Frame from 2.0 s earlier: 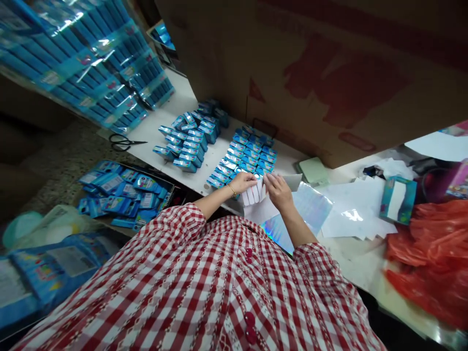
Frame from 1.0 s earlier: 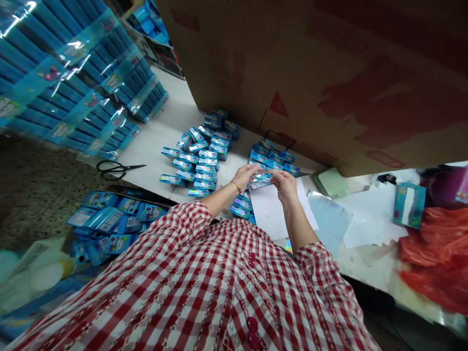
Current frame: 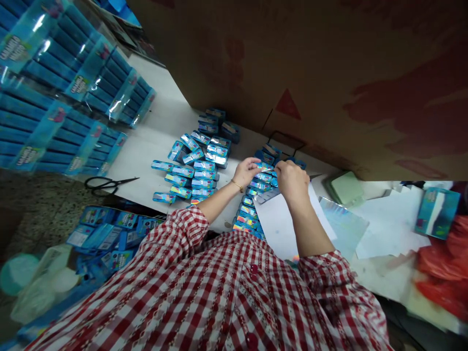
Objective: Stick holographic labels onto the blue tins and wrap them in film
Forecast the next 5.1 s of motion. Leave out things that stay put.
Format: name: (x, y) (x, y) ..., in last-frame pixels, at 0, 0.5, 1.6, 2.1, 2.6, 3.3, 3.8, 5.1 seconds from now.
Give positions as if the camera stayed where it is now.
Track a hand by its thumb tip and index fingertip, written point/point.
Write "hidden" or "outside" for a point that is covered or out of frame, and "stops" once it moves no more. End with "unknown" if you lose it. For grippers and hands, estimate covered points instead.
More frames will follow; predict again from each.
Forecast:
holographic label sheet with white backing: (289, 220) (289, 220) (289, 220) (289, 220) (289, 220) (289, 220) (289, 220) (321, 236)
holographic label strip: (267, 168) (258, 161) (263, 168) (260, 169) (260, 168) (259, 164) (262, 165) (270, 173)
left hand: (263, 170)/(261, 163) (252, 159)/(250, 153) (249, 167)/(253, 163) (258, 177)/(253, 167) (260, 170)/(254, 160) (260, 169)/(256, 161) (259, 169)/(255, 160) (318, 228)/(314, 216)
right hand: (278, 168)/(274, 171) (267, 163)/(264, 163) (277, 174)/(271, 169) (266, 167)/(261, 161) (266, 166)/(262, 165) (264, 162)/(262, 163) (268, 163)/(268, 160) (345, 215)/(339, 206)

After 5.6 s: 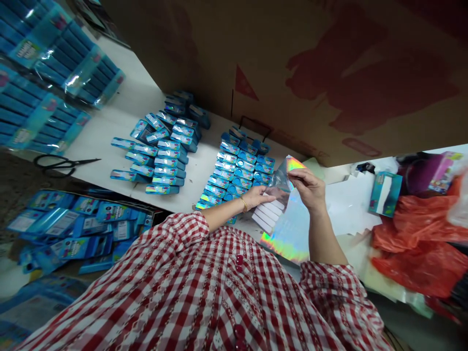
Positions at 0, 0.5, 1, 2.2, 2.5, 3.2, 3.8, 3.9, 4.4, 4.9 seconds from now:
holographic label sheet with white backing: (277, 197) (263, 199) (246, 204) (232, 205) (232, 205) (232, 205) (233, 206) (232, 207) (238, 209) (243, 205)
holographic label strip: hidden hidden (247, 174) (227, 147) (226, 146) (228, 138) hidden hidden hidden hidden
left hand: (276, 198)/(275, 193) (263, 183)/(264, 185) (239, 174)/(239, 174) (218, 145)/(223, 151) (221, 140)/(222, 144) (225, 134)/(224, 136) (226, 168)/(230, 156) (228, 172)/(232, 160) (237, 172)/(234, 172) (231, 160)/(233, 159)
right hand: (292, 177)/(289, 175) (267, 181)/(262, 178) (253, 174)/(251, 171) (233, 146)/(235, 150) (231, 146)/(233, 147) (234, 141)/(233, 142) (239, 170)/(248, 160) (242, 176)/(249, 167) (239, 180)/(231, 173) (237, 145)/(240, 147)

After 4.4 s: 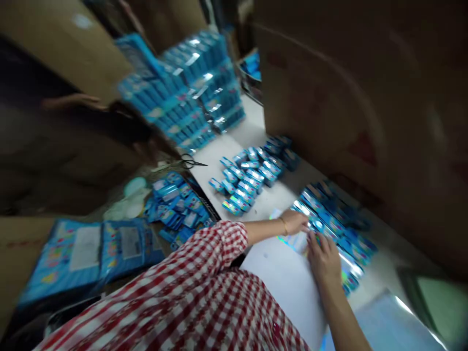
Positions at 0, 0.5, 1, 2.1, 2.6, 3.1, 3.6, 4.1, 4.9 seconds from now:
holographic label sheet with white backing: (287, 271) (297, 272) (285, 263) (285, 263) (285, 263) (285, 263) (289, 261) outside outside
holographic label strip: hidden (318, 209) (313, 193) (346, 210) (348, 207) (348, 211) hidden hidden hidden
row of small blue tins: hidden hidden hidden hidden hidden hidden hidden (286, 235) (277, 226)
left hand: (308, 231)/(303, 228) (307, 215)/(308, 215) (308, 191)/(309, 185) (340, 203)/(341, 196) (340, 203)/(342, 194) (340, 208)/(347, 209) (298, 241)/(303, 240) (278, 258)/(286, 236) (274, 241)/(276, 226)
right hand: (307, 242)/(300, 228) (327, 208)/(327, 209) (323, 198)/(322, 199) (361, 220)/(355, 218) (358, 218)/(351, 216) (358, 225)/(352, 217) (325, 265)/(327, 258) outside (273, 215)/(290, 204)

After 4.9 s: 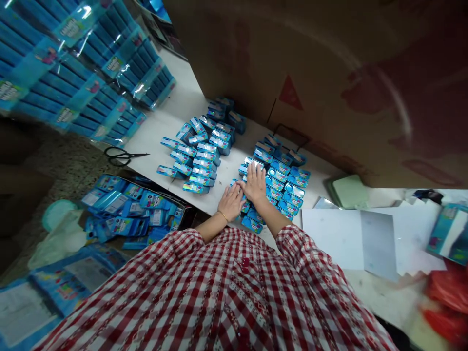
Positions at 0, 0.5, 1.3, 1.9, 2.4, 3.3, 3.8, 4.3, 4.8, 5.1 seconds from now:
holographic label sheet with white backing: (350, 240) (350, 240) (350, 240) (350, 240) (344, 240) (397, 301) (346, 282) (319, 255) (316, 221) (314, 221)
holographic label strip: hidden hidden hidden hidden hidden hidden hidden (343, 251) (354, 269) (288, 249)
row of small blue tins: (244, 187) (228, 182) (231, 181) (231, 181) (234, 189) stops
small bunch of blue tins: (265, 150) (265, 150) (263, 153) (237, 143) stops
left hand: (245, 200)/(243, 188) (238, 199)/(236, 184) (236, 216)/(239, 199) (229, 216)/(237, 202) (264, 218)/(270, 206) (339, 269)/(329, 231) (330, 279)/(330, 260) (329, 243)/(318, 247) (304, 204)/(304, 199) (275, 229)/(276, 222)
right hand: (237, 179)/(250, 164) (232, 172)/(240, 159) (258, 166)/(268, 140) (250, 163)/(252, 141) (365, 244)/(394, 248) (450, 328)/(416, 301) (364, 305)/(347, 295) (338, 246)/(327, 232) (348, 261)/(342, 260) (293, 248)/(290, 245)

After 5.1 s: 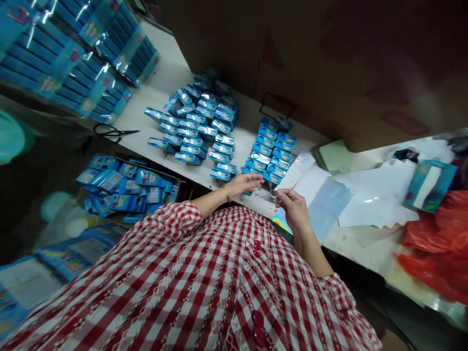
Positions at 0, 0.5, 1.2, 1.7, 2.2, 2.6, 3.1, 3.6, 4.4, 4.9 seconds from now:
holographic label sheet with white backing: (302, 185) (302, 185) (302, 185) (302, 185) (302, 185) (302, 185) (296, 184) (299, 190) (293, 206) (286, 201)
holographic label strip: (269, 188) (234, 187) (228, 185) (237, 186) stops
left hand: (261, 180)/(263, 179) (230, 179)/(240, 172) (220, 170)/(230, 172) (233, 182)/(232, 177) (235, 181)/(234, 175) (232, 182)/(236, 181) (261, 173)/(264, 172) (298, 185)/(296, 176) (296, 181)/(290, 187) unknown
right hand: (276, 192)/(275, 194) (241, 191)/(243, 191) (240, 187)/(242, 188) (245, 189)/(245, 190) unknown

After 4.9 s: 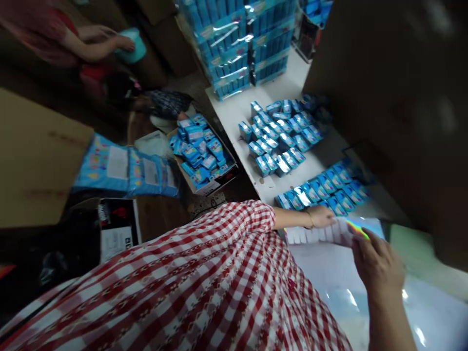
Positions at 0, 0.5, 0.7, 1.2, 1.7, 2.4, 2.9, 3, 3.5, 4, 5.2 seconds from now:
holographic label sheet with white backing: (335, 243) (337, 229) (337, 229) (337, 229) (337, 229) (342, 247) (346, 248) (343, 250) (345, 234) (345, 234) (341, 241)
holographic label strip: (356, 230) (314, 208) (298, 201) (291, 196) (292, 200) (293, 198) (293, 198) (293, 198) (293, 198) (293, 198) hidden
holographic label strip: hidden hidden hidden hidden hidden hidden hidden (354, 237) (339, 212) (302, 191) hidden
right hand: (353, 242)/(349, 235) (326, 214)/(324, 219) (306, 204)/(302, 208) (297, 201)/(294, 203) (297, 210)/(302, 206) (356, 229)/(361, 231) (359, 237)/(354, 225) (358, 241)/(351, 231) (353, 219)/(347, 221) (309, 198)/(304, 199) unknown

